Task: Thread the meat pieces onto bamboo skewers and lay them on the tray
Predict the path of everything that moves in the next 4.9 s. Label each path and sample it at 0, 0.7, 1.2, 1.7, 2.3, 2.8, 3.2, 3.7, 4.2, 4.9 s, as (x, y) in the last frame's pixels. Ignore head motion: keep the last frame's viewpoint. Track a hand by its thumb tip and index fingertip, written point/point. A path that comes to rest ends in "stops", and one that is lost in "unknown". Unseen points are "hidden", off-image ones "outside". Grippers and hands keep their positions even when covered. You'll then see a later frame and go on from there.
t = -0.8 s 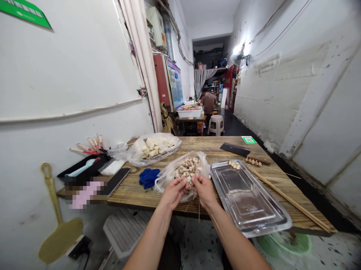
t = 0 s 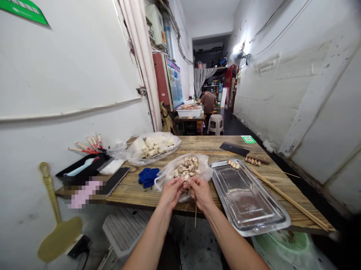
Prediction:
thin bamboo skewer: (196, 205) (197, 202) (196, 203) (200, 205) (212, 236) (214, 234) (215, 235) stops
pale meat piece: (186, 184) (187, 183) (186, 184) (189, 189) (193, 198) (196, 198) stops
left hand: (184, 179)/(184, 179) (185, 180)/(185, 179) (185, 179)/(185, 179) (179, 176)/(176, 176) (183, 177)/(184, 175) stops
right hand: (189, 179)/(190, 182) (188, 178)/(188, 182) (188, 179)/(187, 183) (191, 184)/(190, 188) (195, 204)/(190, 206) (197, 204)/(195, 208) (198, 203)/(199, 211) (198, 203)/(195, 208) stops

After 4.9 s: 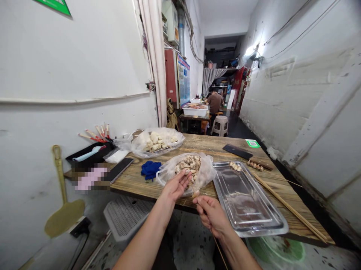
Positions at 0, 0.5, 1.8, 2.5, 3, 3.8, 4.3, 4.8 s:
thin bamboo skewer: (212, 232) (212, 232) (206, 229) (206, 218) (207, 221) (213, 223) (215, 229) (204, 208)
pale meat piece: (196, 194) (196, 195) (194, 193) (195, 185) (196, 186) (202, 187) (202, 193) (196, 177)
left hand: (185, 172)/(186, 171) (187, 173)/(187, 174) (188, 175)/(188, 176) (189, 175)/(192, 175) (193, 179)/(194, 179) (181, 177)/(183, 173) (189, 179)/(190, 179) (192, 179)/(193, 179)
right hand: (198, 198)/(195, 203) (198, 198)/(195, 203) (196, 196)/(193, 201) (198, 188)/(195, 191) (197, 190)/(194, 194) (205, 191)/(203, 195) (204, 197)/(201, 201) (195, 180)/(194, 181)

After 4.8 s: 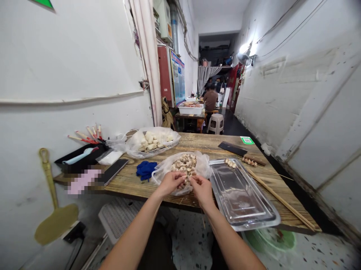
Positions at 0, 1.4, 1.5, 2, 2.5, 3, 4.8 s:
thin bamboo skewer: (200, 205) (194, 199) (193, 197) (192, 189) (195, 182) (196, 184) (192, 181)
pale meat piece: (192, 175) (189, 174) (187, 171) (183, 172) (181, 169) (187, 165) (186, 168)
left hand: (188, 178)/(189, 178) (180, 172)/(182, 165) (184, 174)/(185, 169) (179, 171)/(180, 170) (181, 169)/(182, 169) (180, 165)/(182, 167) (184, 168)/(186, 167)
right hand: (191, 179)/(190, 180) (188, 172)/(190, 177) (187, 172)/(189, 177) (184, 171)/(183, 174) (183, 168)/(183, 170) (186, 164)/(186, 168) (187, 167)/(186, 170)

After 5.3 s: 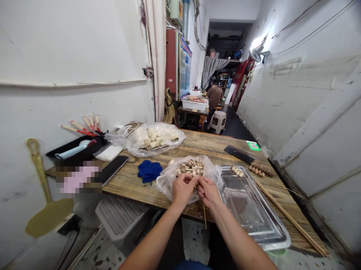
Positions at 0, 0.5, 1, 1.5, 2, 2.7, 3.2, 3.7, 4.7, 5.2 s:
thin bamboo skewer: (203, 198) (206, 198) (210, 196) (209, 200) (209, 195) (207, 194) (207, 190) (208, 191) (210, 197) (208, 194)

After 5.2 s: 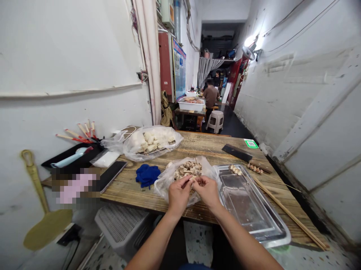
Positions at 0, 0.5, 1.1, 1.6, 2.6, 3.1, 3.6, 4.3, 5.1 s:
thin bamboo skewer: (205, 195) (206, 192) (216, 227) (220, 229) (221, 231) (223, 225) (222, 225) (224, 228) (223, 228)
pale meat piece: (193, 180) (194, 178) (197, 194) (200, 196) stops
left hand: (193, 181)/(193, 175) (193, 180)/(193, 175) (186, 176)/(186, 175) (189, 177)/(189, 175) (191, 177)/(190, 173) (192, 180)/(192, 176) (189, 174)/(192, 175) (190, 177)/(191, 175) (189, 178)/(190, 177)
right hand: (194, 181)/(193, 184) (197, 181)/(194, 186) (200, 196)/(198, 205) (202, 198)/(200, 206) (204, 199)/(201, 207) (205, 198)/(206, 208) (203, 200)/(205, 211) (204, 199)/(203, 206) (204, 200)/(202, 207)

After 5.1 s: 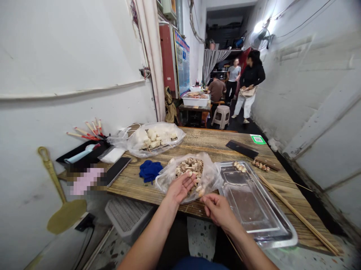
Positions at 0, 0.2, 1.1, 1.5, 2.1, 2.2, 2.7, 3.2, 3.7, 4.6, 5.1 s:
thin bamboo skewer: (222, 227) (221, 227) (222, 226) (224, 228) (221, 229) (221, 229) (214, 229) (212, 217) (222, 224) (213, 197) (207, 196)
pale meat piece: (201, 193) (201, 193) (202, 193) (203, 195) (202, 193) (202, 192) (198, 193) (200, 184) (207, 188) (200, 177) (195, 176)
pale meat piece: (190, 175) (189, 175) (190, 175) (192, 176) (192, 175) (192, 175) (190, 175) (180, 172) hidden hidden hidden
left hand: (189, 174)/(190, 173) (189, 175)/(189, 174) (190, 175)/(190, 173) (191, 176)/(191, 174) (192, 175)/(192, 173) (192, 175)/(192, 173) (191, 176)/(191, 175) (182, 173)/(183, 172) (188, 181)/(191, 177) (198, 183)/(200, 178) (190, 182)/(194, 179)
right hand: (203, 197)/(201, 204) (202, 197)/(201, 204) (204, 197)/(202, 206) (204, 199)/(203, 208) (203, 198)/(201, 205) (203, 197)/(200, 205) (199, 197)/(198, 208) (201, 189)/(197, 194) (209, 192)/(205, 196) (200, 183)/(197, 181) (194, 182)/(191, 181)

